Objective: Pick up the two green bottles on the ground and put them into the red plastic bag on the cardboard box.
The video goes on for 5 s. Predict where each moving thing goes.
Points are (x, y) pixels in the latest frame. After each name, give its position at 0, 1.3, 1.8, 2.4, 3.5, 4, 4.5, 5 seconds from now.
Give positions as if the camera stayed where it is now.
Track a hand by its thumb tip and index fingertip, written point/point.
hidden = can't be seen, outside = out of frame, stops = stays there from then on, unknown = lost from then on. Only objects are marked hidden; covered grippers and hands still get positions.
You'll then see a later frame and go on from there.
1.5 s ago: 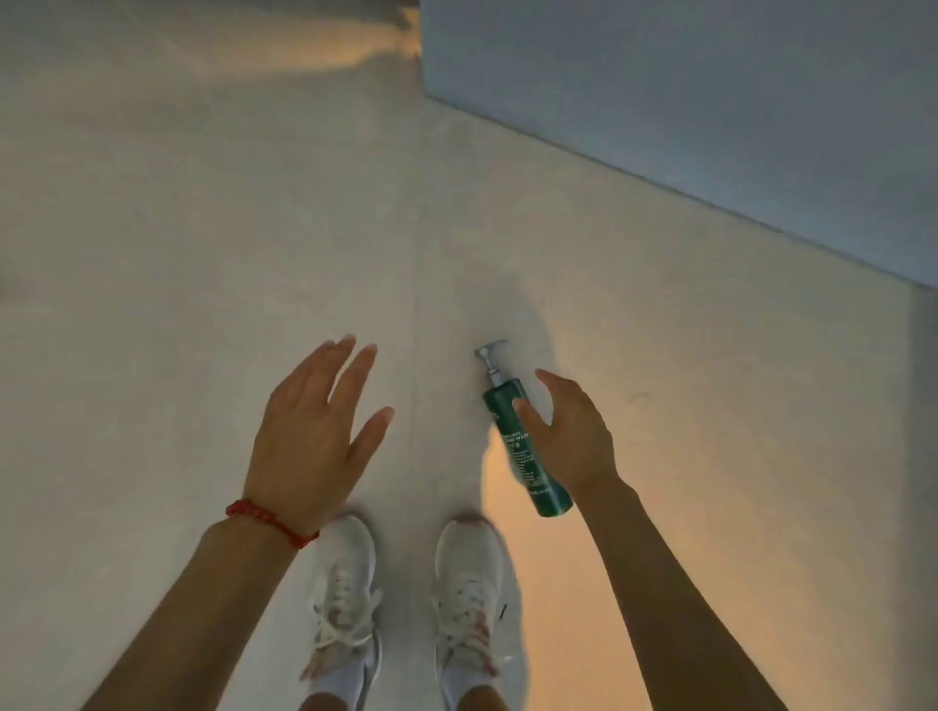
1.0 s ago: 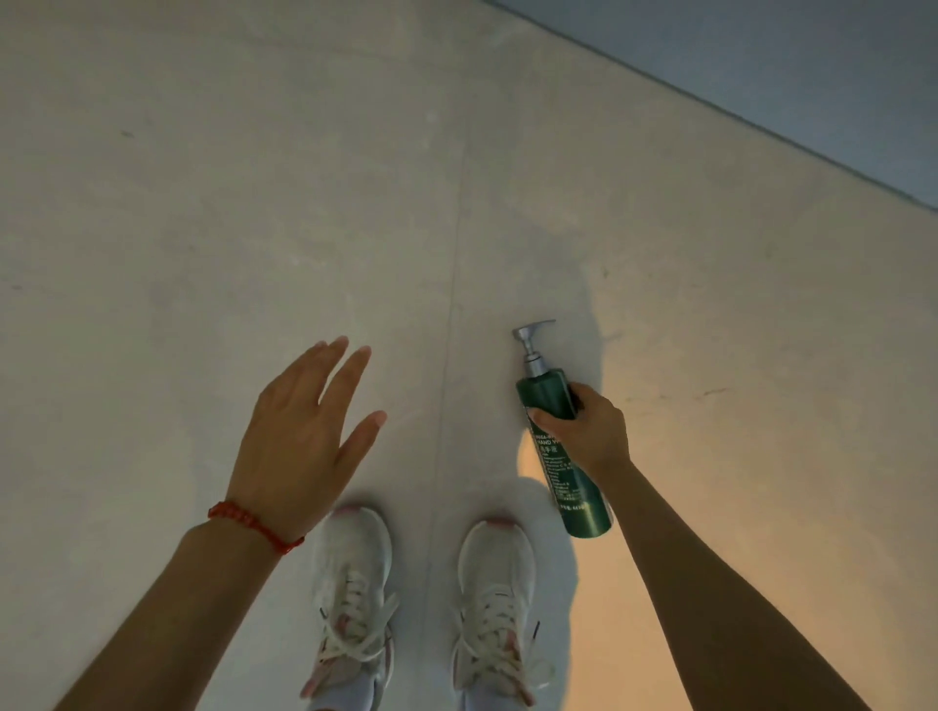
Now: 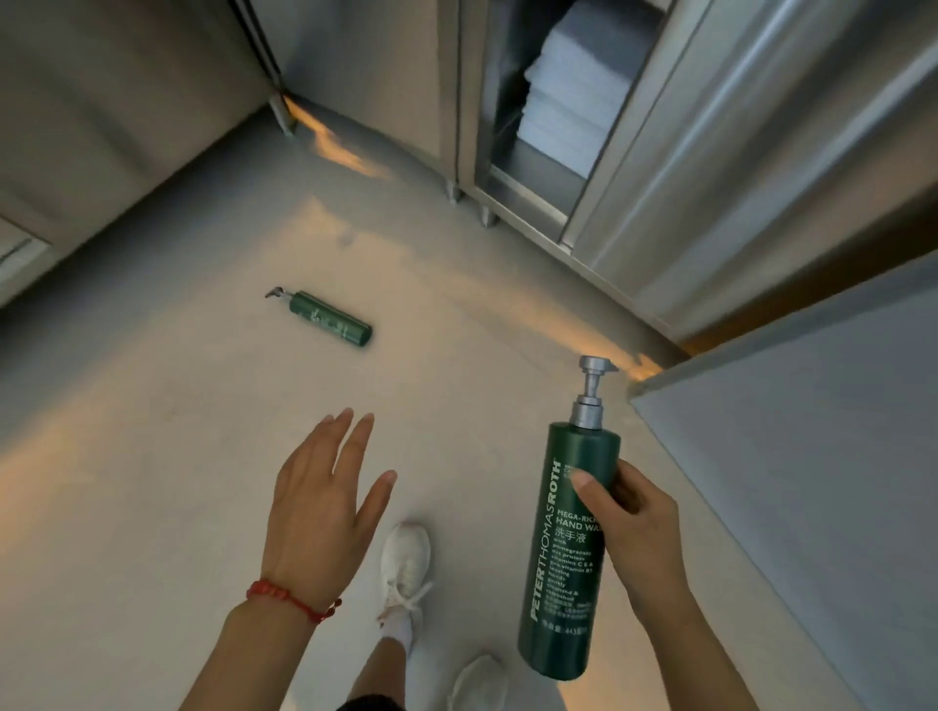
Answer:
green pump bottle of hand wash: (569, 540) (344, 210) (367, 261) (313, 209) outside hidden hidden hidden
green pump bottle: (327, 317) (327, 317) (328, 315) (269, 279) outside hidden hidden hidden
left hand: (392, 457)/(368, 426) (266, 253)/(251, 260) (310, 290)/(312, 304) (249, 246)/(245, 252) unknown
right hand: (568, 473)/(573, 459) (325, 196)/(321, 189) (354, 249)/(348, 244) (289, 190)/(285, 186) unknown

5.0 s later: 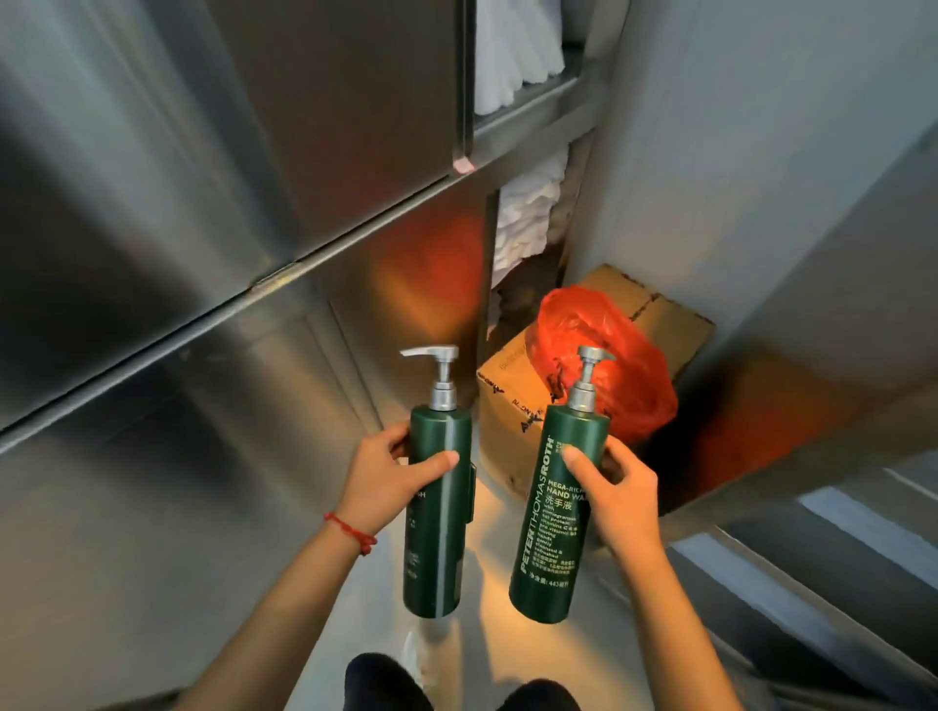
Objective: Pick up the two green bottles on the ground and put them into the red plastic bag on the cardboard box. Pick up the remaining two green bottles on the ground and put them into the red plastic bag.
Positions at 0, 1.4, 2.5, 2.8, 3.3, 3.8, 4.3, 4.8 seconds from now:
green pump bottle of hand wash: (558, 506) (648, 337) (633, 346) stops
green pump bottle: (438, 501) (614, 310) (608, 324) stops
left hand: (457, 453)/(445, 425) (620, 313)/(622, 287) (604, 326)/(608, 305) (593, 315)/(594, 298) (556, 323)/(550, 307) (479, 386)/(462, 367) (304, 502)/(294, 495) outside
right hand: (560, 449)/(569, 432) (636, 320)/(673, 313) (620, 334)/(653, 324) (632, 338)/(660, 337) (616, 350)/(640, 331) (558, 384)/(572, 356) (388, 476)/(395, 431) (210, 638)/(205, 584)

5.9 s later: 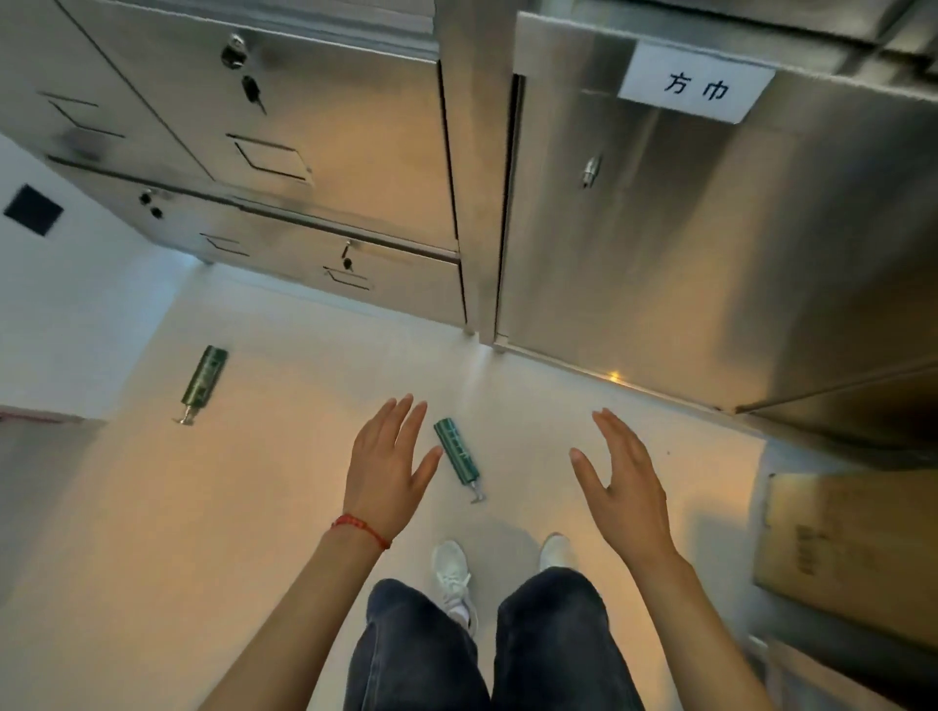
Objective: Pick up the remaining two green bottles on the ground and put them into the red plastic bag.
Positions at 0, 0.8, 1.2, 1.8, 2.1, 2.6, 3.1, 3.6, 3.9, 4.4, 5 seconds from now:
green pump bottle: (457, 453) (457, 453) (457, 453) (457, 453) (461, 462) (448, 467) (437, 453) (421, 415) (376, 424) (231, 412) (36, 414)
left hand: (442, 435)/(420, 415) (555, 369)/(553, 350) (482, 433)/(511, 418) (478, 487)/(495, 481) (462, 480)/(479, 472) (466, 483)/(471, 476) (473, 448)/(479, 449) (455, 388)/(461, 383) (394, 383)/(396, 378) (225, 367)/(223, 363) (17, 381)/(12, 378)
right hand: (574, 451)/(592, 409) (641, 450)/(682, 449) (514, 554)/(554, 578) (455, 561)/(473, 577) (445, 544)/(461, 555) (445, 538)/(461, 548) (474, 500)/(500, 509) (492, 451)/(531, 449) (452, 434)/(487, 420) (269, 371)/(298, 342) (51, 340)/(79, 320)

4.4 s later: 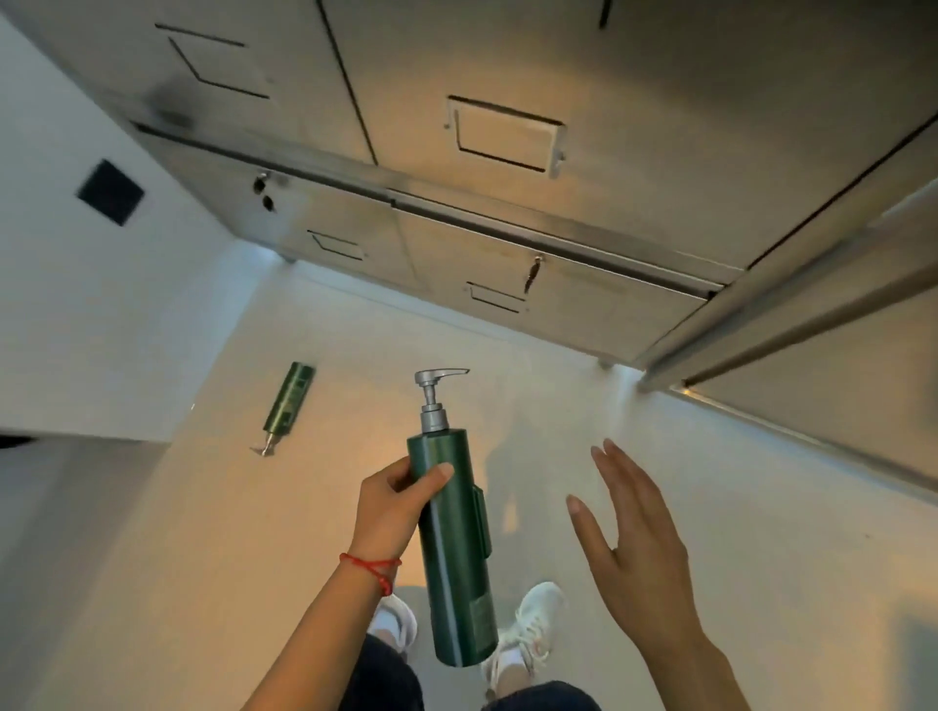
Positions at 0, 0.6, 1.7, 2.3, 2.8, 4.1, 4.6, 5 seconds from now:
green pump bottle: (451, 537) (170, 513) (275, 506) (191, 504) (18, 464) (231, 410) outside outside
green pump bottle of body cleanser: (287, 403) (287, 403) (284, 401) (191, 431) (6, 348) (339, 565) outside hidden
left hand: (447, 466)/(448, 462) (109, 455)/(105, 451) (237, 489)/(234, 489) (135, 479)/(132, 482) outside (181, 287)/(181, 273) outside unknown
right hand: (572, 504)/(586, 442) (169, 403)/(200, 367) (281, 428)/(262, 422) (156, 427)/(157, 425) outside (390, 422)/(387, 429) unknown

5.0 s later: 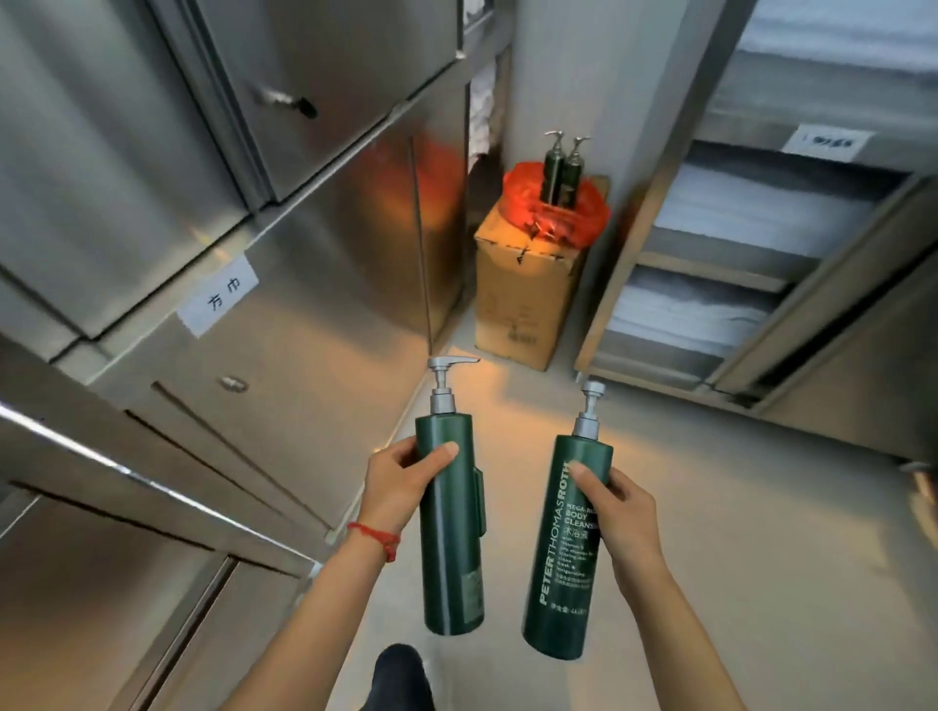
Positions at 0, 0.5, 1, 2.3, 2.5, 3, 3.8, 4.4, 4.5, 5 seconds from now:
green pump bottle: (450, 513) (520, 316) (549, 181) (540, 98) (537, 112) (538, 131) (541, 147) (553, 150) stops
green pump bottle of body cleanser: (569, 537) (599, 345) (609, 197) (595, 110) (593, 122) (584, 147) (575, 155) stops
left hand: (454, 445)/(450, 441) (525, 298)/(523, 289) (547, 183)/(543, 176) (540, 129)/(531, 116) (539, 141)/(527, 132) (543, 157)/(530, 154) (543, 179)/(538, 165) (553, 183)/(552, 170) (554, 184)/(551, 171) (549, 181)/(542, 169)
right hand: (567, 466)/(566, 470) (603, 320)/(603, 322) (605, 190)/(607, 194) (590, 132)/(611, 129) (587, 144)/(610, 142) (574, 172)/(596, 167) (563, 181)/(582, 174) stops

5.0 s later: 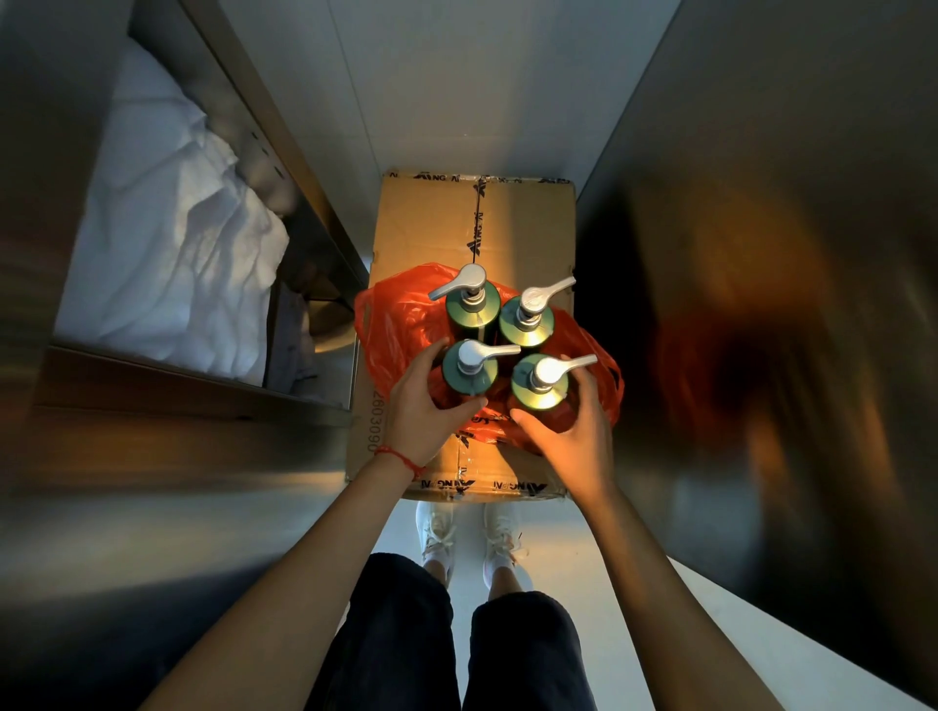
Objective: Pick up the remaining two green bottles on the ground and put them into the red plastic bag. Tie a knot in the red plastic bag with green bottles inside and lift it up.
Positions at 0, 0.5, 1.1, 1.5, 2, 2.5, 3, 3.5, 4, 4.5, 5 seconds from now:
red plastic bag: (487, 359) (487, 359) (485, 364) (492, 356) (512, 339) (518, 338) (508, 335) (510, 335) (513, 333) (508, 328) (500, 333)
left hand: (483, 401)/(451, 342) (431, 402)/(407, 351) (367, 324)/(354, 316) (376, 318)/(376, 312) (379, 249)/(394, 252) (405, 253)/(405, 230) (497, 218)/(511, 188) (528, 246)/(547, 230) (549, 242)/(549, 265) (524, 206)/(521, 241) (521, 224)/(526, 238)
right hand: (513, 412)/(555, 359) (595, 420)/(621, 382) (610, 380)/(614, 373) (616, 370)/(623, 364) (680, 297)/(670, 294) (664, 284)/(664, 275) (582, 247)/(561, 240) (556, 230)/(555, 209) (559, 222)/(553, 198) (562, 251)/(567, 243) (498, 274)/(521, 227)

